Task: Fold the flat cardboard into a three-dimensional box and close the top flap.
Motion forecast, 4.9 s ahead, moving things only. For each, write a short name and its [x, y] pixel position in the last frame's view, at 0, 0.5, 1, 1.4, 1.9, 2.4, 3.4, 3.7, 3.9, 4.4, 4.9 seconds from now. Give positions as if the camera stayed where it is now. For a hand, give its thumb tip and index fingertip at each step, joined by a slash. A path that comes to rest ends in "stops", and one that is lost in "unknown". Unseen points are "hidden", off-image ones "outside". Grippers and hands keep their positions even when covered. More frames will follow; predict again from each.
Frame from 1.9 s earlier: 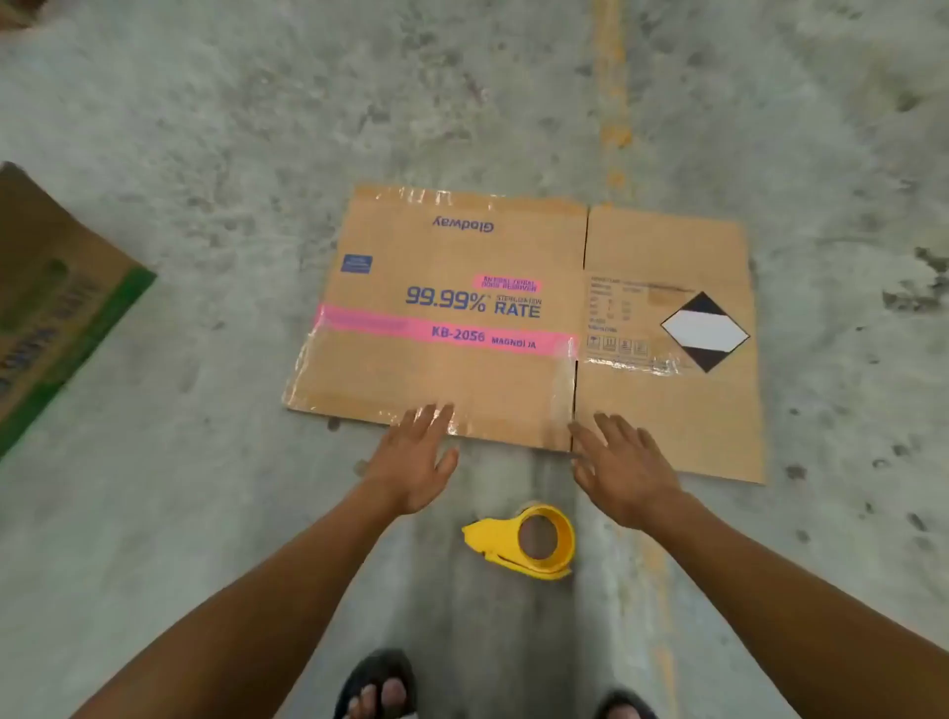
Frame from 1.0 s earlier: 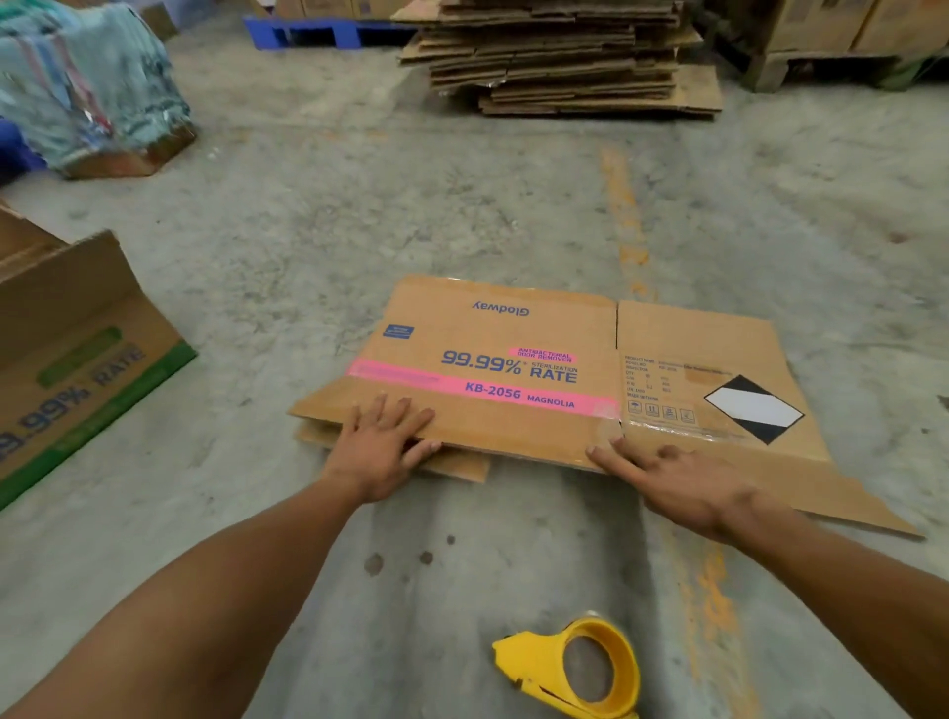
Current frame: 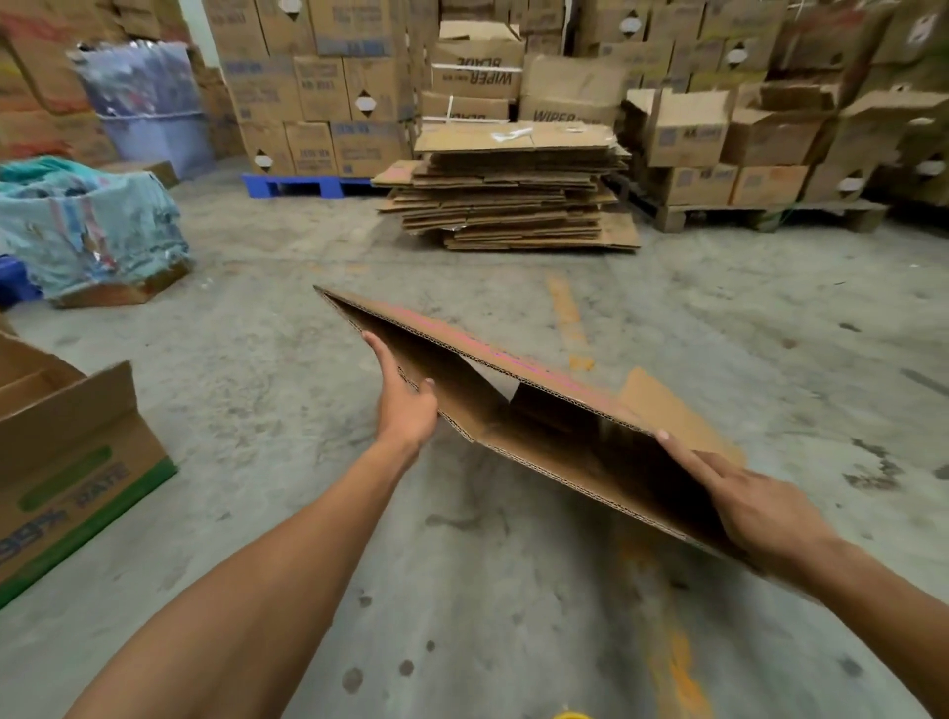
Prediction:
cardboard box with pink stripe: [556, 422] [588, 382] [560, 412] [548, 415] [553, 418] [545, 411] [561, 422] [553, 428] [548, 433] [532, 458] [526, 443]
left hand: [427, 382]/[362, 329] [387, 275]/[385, 224] [351, 266]/[378, 231] [381, 276]/[359, 253] [394, 302]/[355, 258] [415, 314]/[369, 251] [467, 468]/[467, 418] [465, 460]/[459, 412] [491, 401]/[469, 405] [450, 387]/[459, 351] [472, 406]/[448, 397]
right hand: [722, 486]/[675, 422] [765, 280]/[763, 230] [741, 272]/[722, 239] [693, 289]/[699, 238] [657, 271]/[663, 235] [654, 223]/[641, 256] [642, 272]/[638, 246] [633, 272]/[633, 264] [624, 365]/[637, 357] [593, 404]/[621, 416] [583, 415]/[605, 420]

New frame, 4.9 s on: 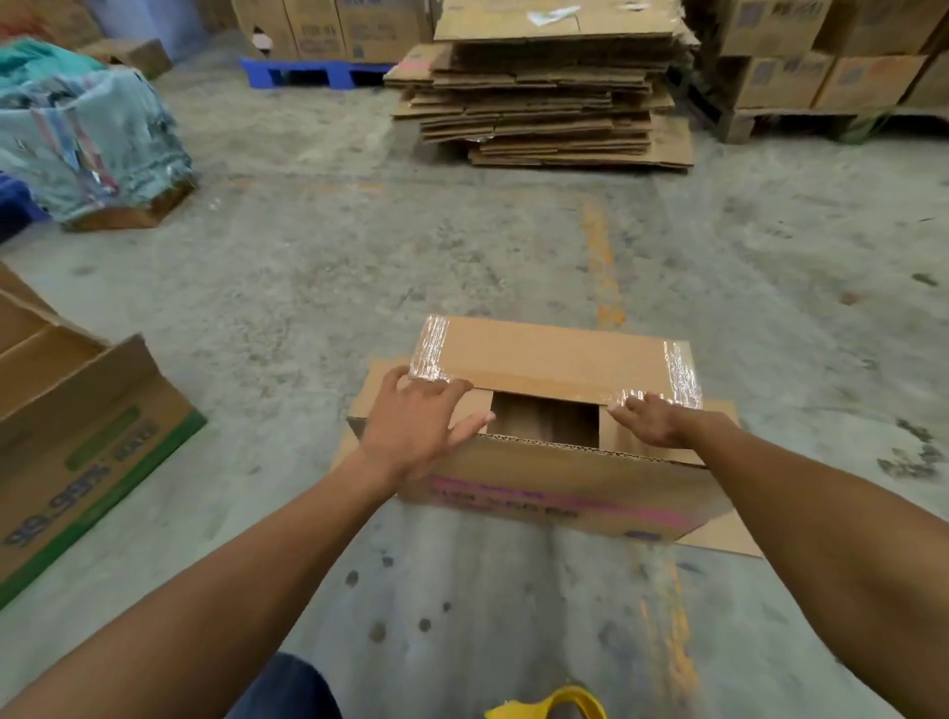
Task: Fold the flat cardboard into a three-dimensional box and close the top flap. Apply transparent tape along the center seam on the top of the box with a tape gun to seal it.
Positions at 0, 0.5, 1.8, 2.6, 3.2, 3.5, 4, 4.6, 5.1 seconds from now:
cardboard box with pink stripe: [546, 430] [552, 427] [546, 524] [559, 542] [558, 554] [559, 552] [583, 633] stops
yellow tape gun: [552, 707] [552, 707] [552, 707] outside outside [526, 699] [540, 580] [582, 568] [602, 570]
left hand: [491, 420]/[466, 395] [494, 349]/[471, 324] [487, 509]/[464, 456] [486, 534]/[472, 475] [485, 563]/[470, 494] [476, 587]/[473, 511] [481, 602]/[491, 549] [514, 507]/[521, 529] [548, 524]/[553, 548]
right hand: [608, 405]/[631, 404] [614, 361]/[641, 385] [640, 516]/[646, 475] outside/[520, 701] outside [510, 657]/[478, 625] [524, 540]/[500, 518] [589, 533]/[568, 519] [611, 526]/[604, 542]

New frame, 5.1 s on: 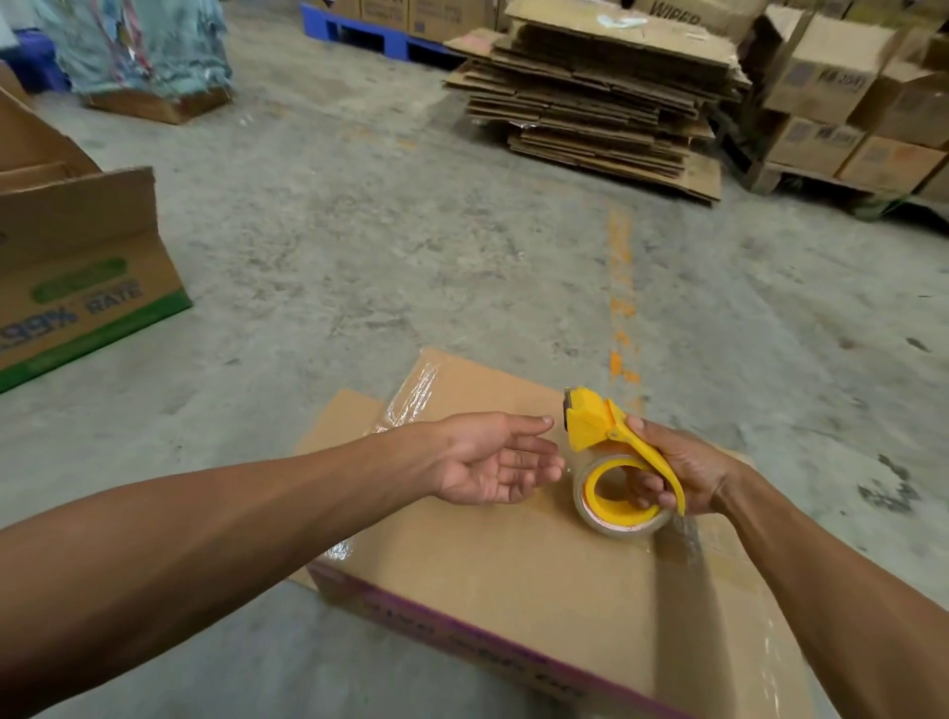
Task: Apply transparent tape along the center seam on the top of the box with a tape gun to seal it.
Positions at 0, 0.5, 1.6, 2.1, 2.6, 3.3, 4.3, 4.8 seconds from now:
yellow tape gun: [618, 461] [620, 463] [625, 465] [606, 475] [569, 476] [556, 449] [566, 475] [562, 475]
left hand: [557, 428]/[556, 455] [556, 442]/[560, 446] [561, 437]/[564, 439] [461, 413]/[462, 410] [445, 401]/[424, 401] [410, 381]/[407, 388] [367, 411]/[374, 419] [373, 420]/[362, 433]
right hand: [631, 426]/[611, 458] [629, 431]/[606, 461] [635, 431]/[614, 462] [603, 445]/[563, 442] [537, 439]/[515, 437] [520, 411]/[503, 416] [528, 444]/[517, 438] [524, 444]/[516, 436]

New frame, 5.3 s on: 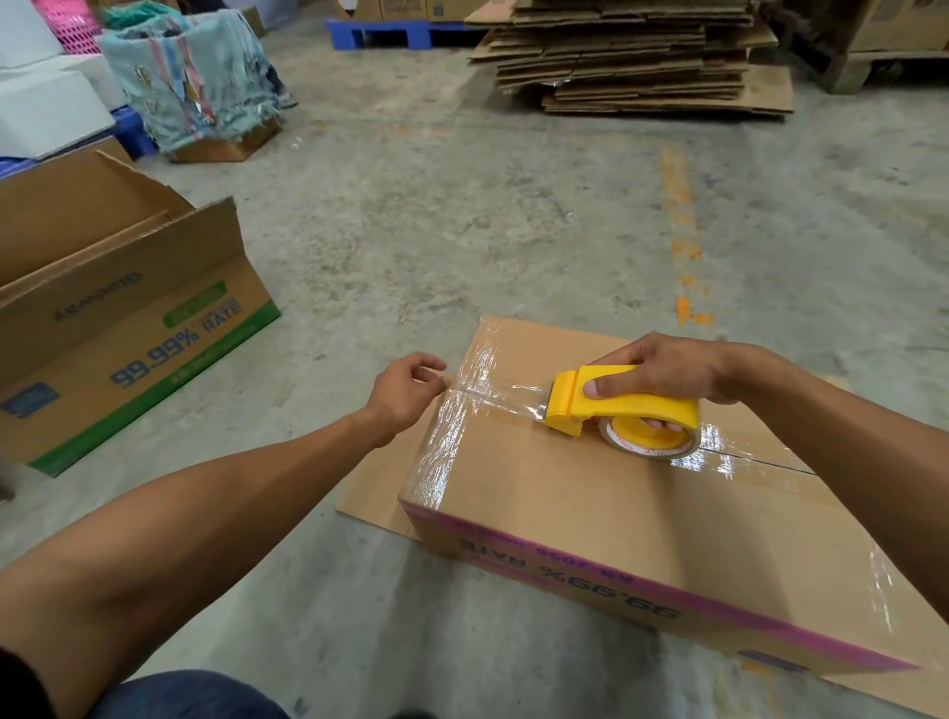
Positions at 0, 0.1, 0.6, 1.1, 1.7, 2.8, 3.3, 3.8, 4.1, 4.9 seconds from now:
yellow tape gun: [629, 409] [629, 410] [628, 410] [627, 411] [699, 435] [774, 446] [821, 459] [914, 474] outside outside
left hand: [448, 376]/[444, 372] [448, 374]/[450, 379] [431, 369]/[423, 361] [519, 423]/[524, 362] [528, 436]/[536, 378] [616, 461]/[604, 397] [695, 483]/[695, 415] [720, 495]/[706, 425] [769, 499]/[754, 424] [863, 532]/[845, 451]
right hand: [585, 384]/[576, 378] [585, 386]/[575, 380] [586, 384]/[576, 378] [593, 387]/[569, 371] [662, 411]/[638, 403] [731, 422]/[700, 413] [763, 435]/[734, 421] [851, 451]/[813, 433] [928, 474]/[885, 452] outside/[943, 477]

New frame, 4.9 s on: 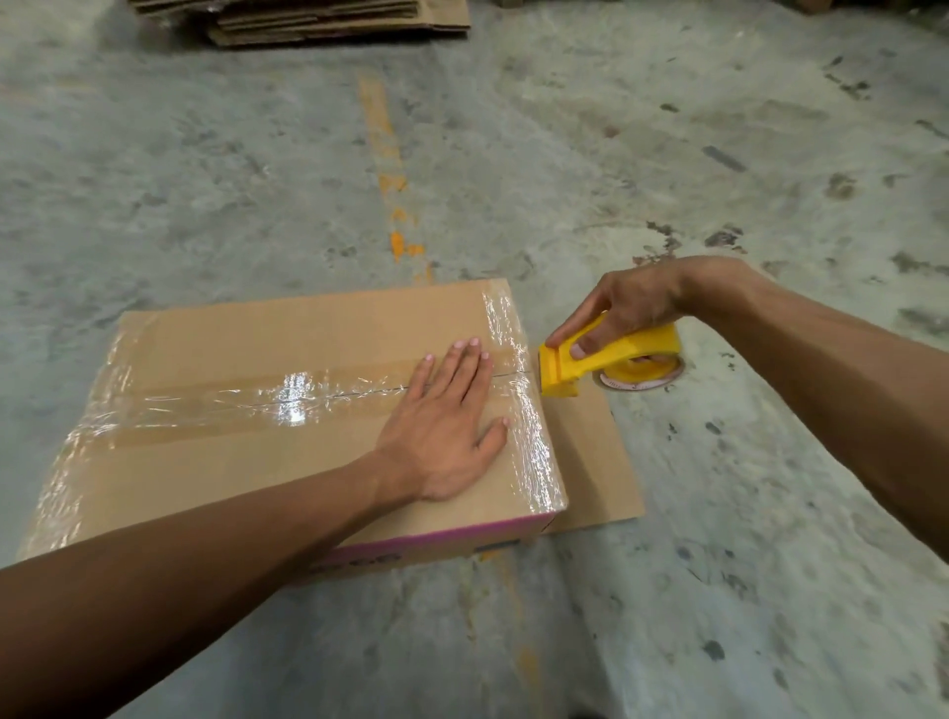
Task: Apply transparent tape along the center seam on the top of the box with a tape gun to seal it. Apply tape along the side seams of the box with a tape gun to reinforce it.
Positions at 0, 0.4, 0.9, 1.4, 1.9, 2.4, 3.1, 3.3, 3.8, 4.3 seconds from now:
yellow tape gun: [614, 357] [602, 348] [646, 395] [641, 371] [557, 291] [455, 303] [463, 287] [462, 291] [473, 303] [503, 357]
left hand: [503, 415]/[485, 347] [510, 422]/[504, 357] [533, 402]/[546, 362] [556, 409]/[531, 415] [477, 371]/[492, 373] [344, 278]/[383, 322] [369, 296]/[378, 311] [355, 303]/[384, 310] [393, 339]/[390, 337] [318, 371]/[316, 370]
right hand: [571, 355]/[550, 343] [544, 351]/[526, 337] [606, 388]/[594, 374] [600, 349]/[594, 333] [539, 243]/[522, 230] [418, 231]/[390, 238] [434, 208]/[398, 219] [428, 213]/[396, 225] [435, 233]/[404, 244] [464, 303]/[441, 302]

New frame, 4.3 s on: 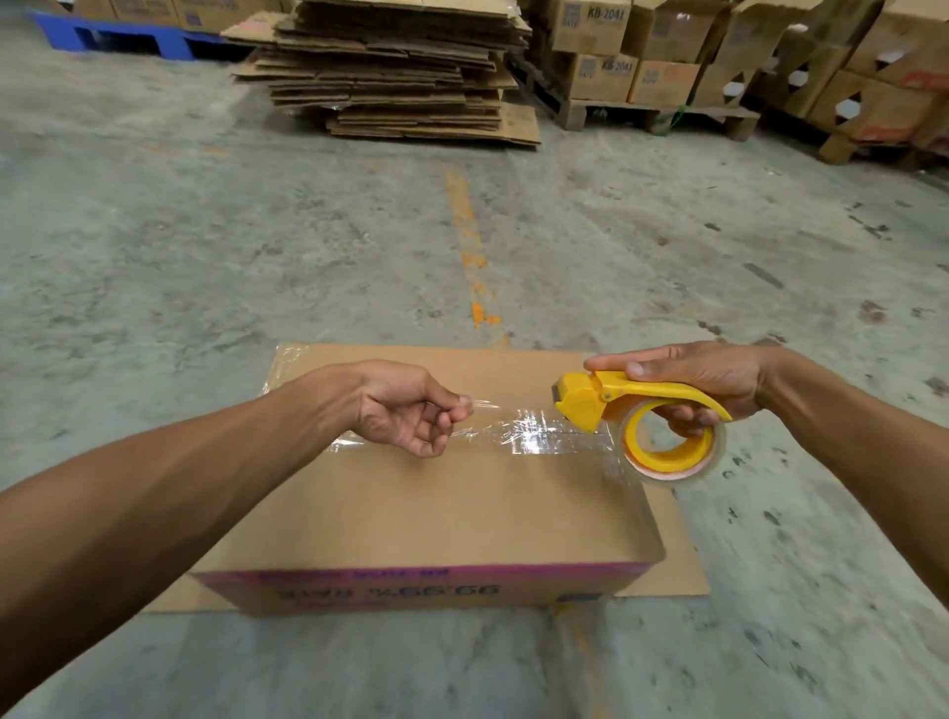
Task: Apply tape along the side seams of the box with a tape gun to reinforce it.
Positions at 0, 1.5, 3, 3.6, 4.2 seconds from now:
yellow tape gun: [647, 420] [646, 445] [637, 444] [636, 456] [652, 526]
left hand: [464, 412]/[468, 411] [592, 346]/[595, 351] [603, 328]/[604, 361] [585, 386]/[617, 384] [603, 425]/[631, 414]
right hand: [631, 373]/[583, 369] [643, 404]/[638, 379] [636, 402]/[631, 381] [631, 409]/[630, 390] [647, 472]/[643, 451]

